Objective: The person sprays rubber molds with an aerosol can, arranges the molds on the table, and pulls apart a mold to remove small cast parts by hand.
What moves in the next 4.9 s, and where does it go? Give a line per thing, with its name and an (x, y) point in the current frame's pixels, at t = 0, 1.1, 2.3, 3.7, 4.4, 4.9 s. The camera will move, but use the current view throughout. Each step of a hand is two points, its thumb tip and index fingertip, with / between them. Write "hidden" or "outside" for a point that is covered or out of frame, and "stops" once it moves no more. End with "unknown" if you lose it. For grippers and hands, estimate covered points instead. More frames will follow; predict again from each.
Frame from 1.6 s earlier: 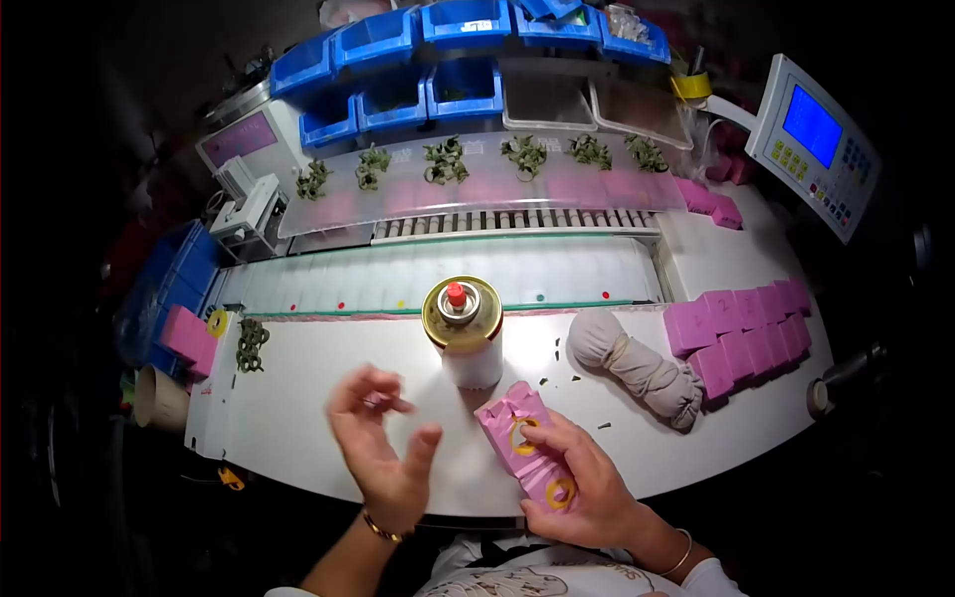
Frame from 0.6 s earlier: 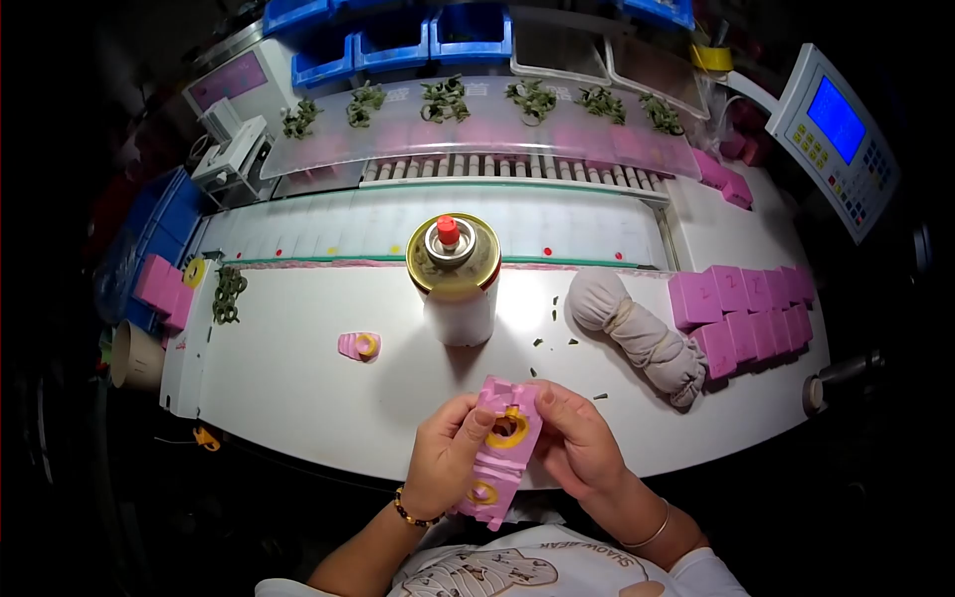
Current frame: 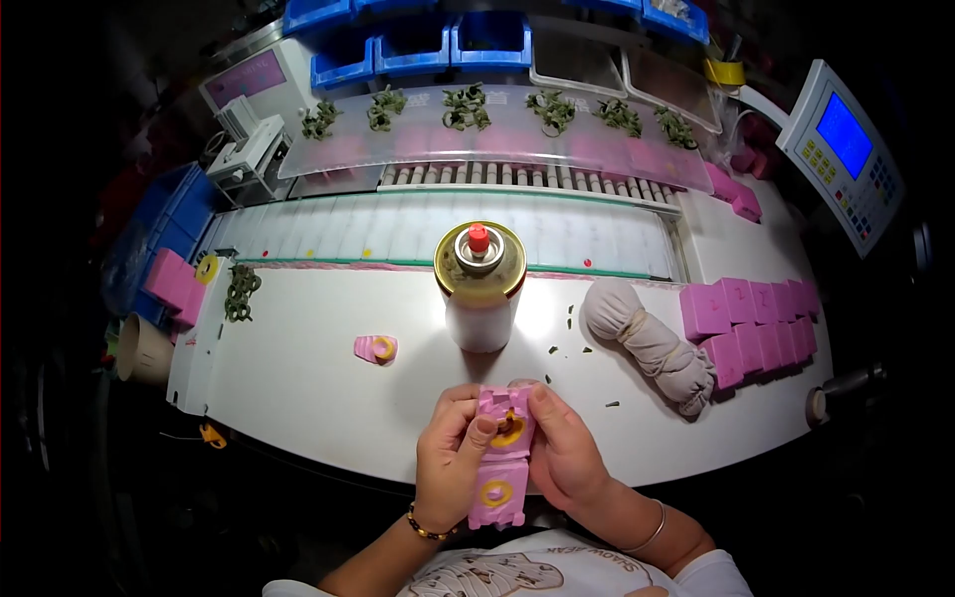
pink hinged rubber mold: (503, 457) (468, 451) (423, 453) (374, 383) (389, 389) (398, 411)
aerosol can with red nozzle: (480, 285) (480, 285) (480, 285) (446, 365) (451, 357) (469, 349)
left hand: (490, 417)/(502, 410) (435, 397)/(476, 404) (370, 397)/(424, 429) (341, 334)/(391, 342) (358, 339)/(410, 318) (375, 325)/(423, 358)
right hand: (541, 385)/(501, 389) (505, 376)/(450, 389) (443, 365)/(445, 366) (444, 408)/(380, 304) (456, 401)/(394, 314) (467, 385)/(404, 319)

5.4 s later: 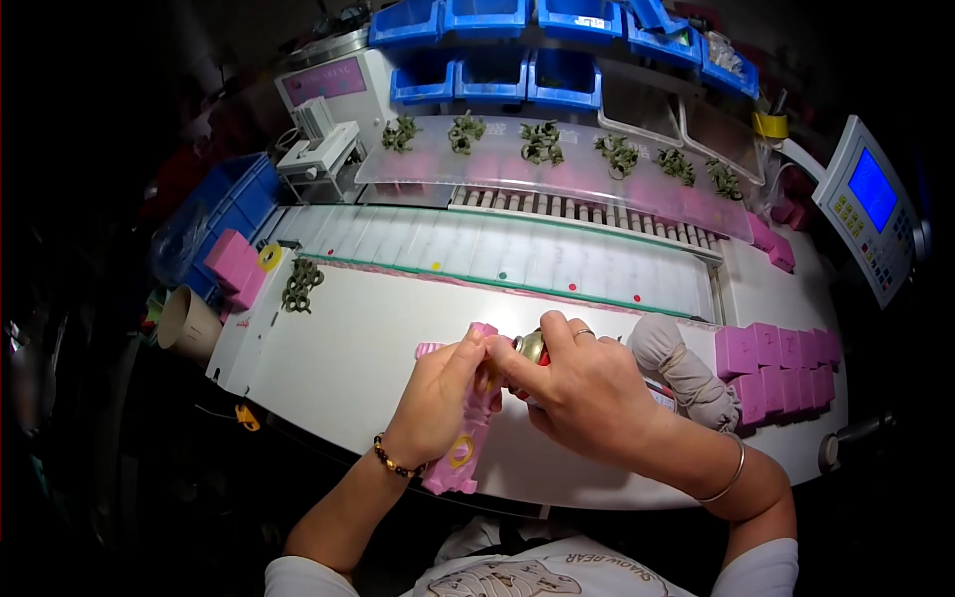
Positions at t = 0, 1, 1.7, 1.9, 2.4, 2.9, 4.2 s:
aerosol can with red nozzle: (540, 366) (558, 375) (564, 372) (558, 376) (547, 380) (554, 372) (561, 377)
left hand: (471, 328)/(501, 375) (468, 326)/(482, 387) (464, 338)/(487, 390) (466, 341)/(504, 387) (479, 348)/(515, 383) (465, 340)/(498, 391) (452, 340)/(509, 371)
right hand: (537, 378)/(505, 347) (555, 407)/(519, 342) (554, 405)/(530, 332) (552, 410)/(518, 344) (544, 404)/(509, 361) (553, 409)/(516, 343) (560, 406)/(526, 353)

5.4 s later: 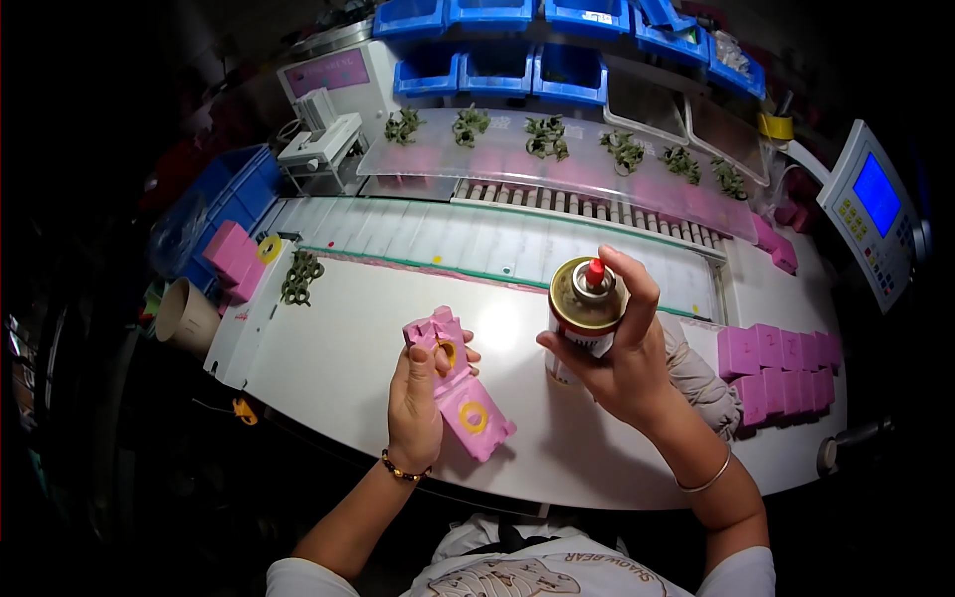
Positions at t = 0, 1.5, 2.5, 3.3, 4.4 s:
pink hinged rubber mold: (457, 385) (493, 422) stops
small pink and yellow mold insert: hidden (540, 396) (570, 417) (327, 348) (324, 347)
aerosol can with red nozzle: (585, 313) (589, 303) (457, 247) (103, 263) (145, 272)
left hand: (406, 348)/(452, 335) (523, 434)/(514, 397) (506, 297)/(447, 209) (111, 249)/(86, 257) (158, 273)/(150, 286)
right hand: (543, 340)/(607, 250) (573, 452)/(571, 408) (558, 430)/(551, 415) (331, 364)/(342, 354) (322, 363)/(339, 352)

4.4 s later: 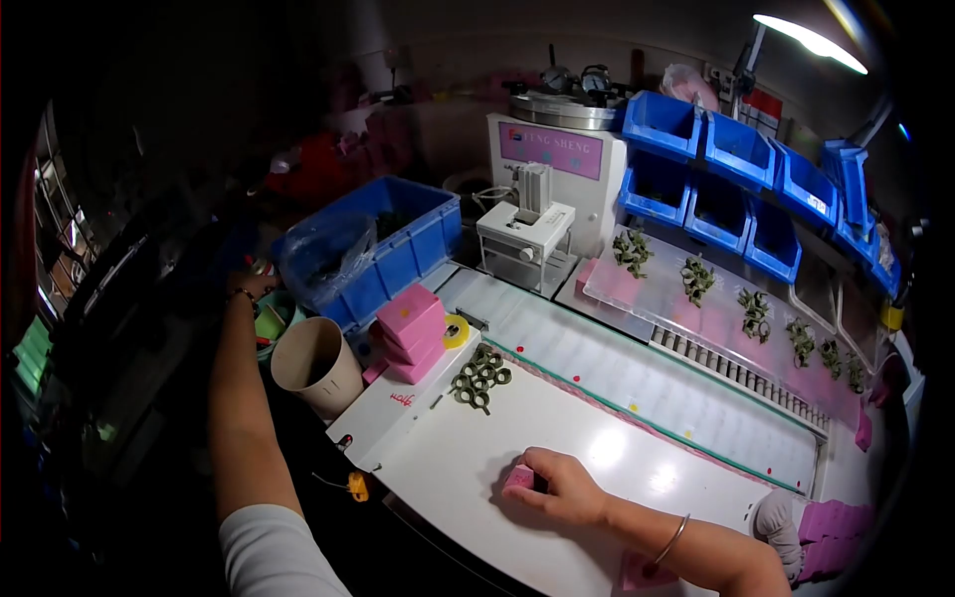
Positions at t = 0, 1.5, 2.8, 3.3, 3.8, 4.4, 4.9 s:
pink hinged rubber mold: (648, 572) (648, 572) (648, 572) (648, 572) (651, 566) (685, 566) (706, 580)
small pink and yellow mold insert: (519, 479) (778, 515) (779, 508) (777, 504) (758, 535) (720, 585) (724, 586)
left hand: (276, 278)/(261, 286) outside/(699, 574) (644, 572)/(648, 553) (631, 571)/(639, 548) (638, 596)/(665, 540) (679, 586)/(708, 552) outside/(733, 571)
right hand: (507, 492)/(521, 480) (780, 516)/(783, 512) (791, 486)/(793, 487) (788, 479)/(792, 480) (784, 487)/(791, 491) (729, 585)/(736, 575) (725, 588)/(720, 559)

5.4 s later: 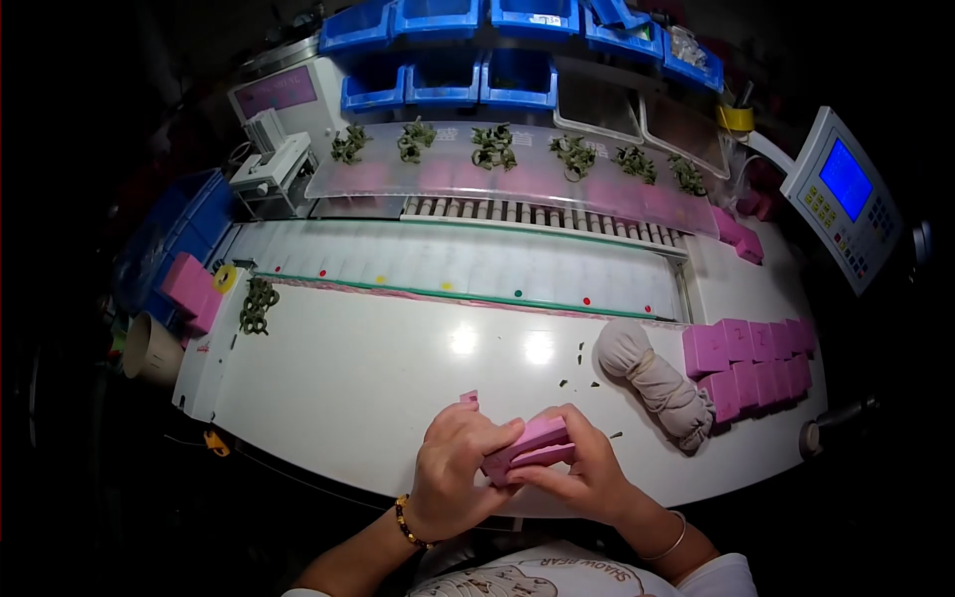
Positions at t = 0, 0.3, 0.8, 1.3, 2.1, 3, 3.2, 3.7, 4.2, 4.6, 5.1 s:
pink hinged rubber mold: (522, 448) (533, 451) (515, 438) (527, 449) (515, 455) (501, 463) (501, 447) (510, 437) (525, 463) (573, 484) (541, 425)
small pink and yellow mold insert: (543, 454) (548, 448) (526, 434) (545, 445) hidden hidden hidden hidden hidden hidden hidden
left hand: (523, 471)/(521, 424) (541, 485)/(529, 421) (527, 489)/(496, 406) (533, 487)/(515, 420) (480, 412)/(554, 433) (478, 426)/(491, 413) (467, 420)/(486, 414) (463, 433)/(489, 406) (514, 501)/(512, 443) (538, 528)/(563, 453) (549, 460)/(530, 421)
right hand: (514, 472)/(530, 437) (532, 448)/(534, 438) (552, 431)/(531, 422) (527, 453)/(539, 423) (553, 415)/(548, 395) (516, 442)/(511, 414) (515, 443)/(505, 413) (510, 456)/(511, 400) (535, 485)/(535, 439) (607, 469)/(584, 421) (531, 484)/(563, 371)

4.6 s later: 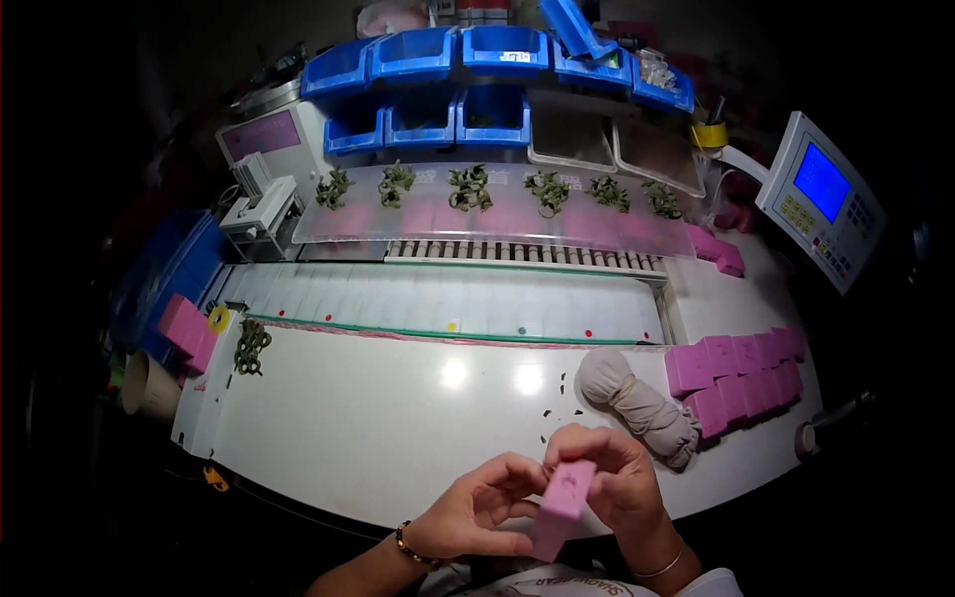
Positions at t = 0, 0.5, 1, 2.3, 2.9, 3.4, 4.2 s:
pink hinged rubber mold: (563, 507) (527, 453) (529, 449) (473, 351) (360, 278) stops
gray tied cloth pouch: (639, 407) (639, 407) (639, 407) (639, 407) (627, 397) (703, 376) (650, 410)
small green wax scraps: (561, 404) (561, 404) (561, 404) (561, 404) (561, 404) (604, 458) hidden
left hand: (523, 550)/(543, 480) (533, 487)/(511, 452) (542, 478)/(521, 442) (494, 373)/(466, 348) (509, 326)/(499, 304) (615, 475)/(628, 408) (497, 517)/(495, 443)
right hand: (583, 493)/(560, 449) (514, 510)/(539, 403) (520, 485)/(553, 395) (571, 432)/(600, 393) (627, 424)/(641, 373) (698, 409)/(726, 360) (650, 444)/(669, 394)

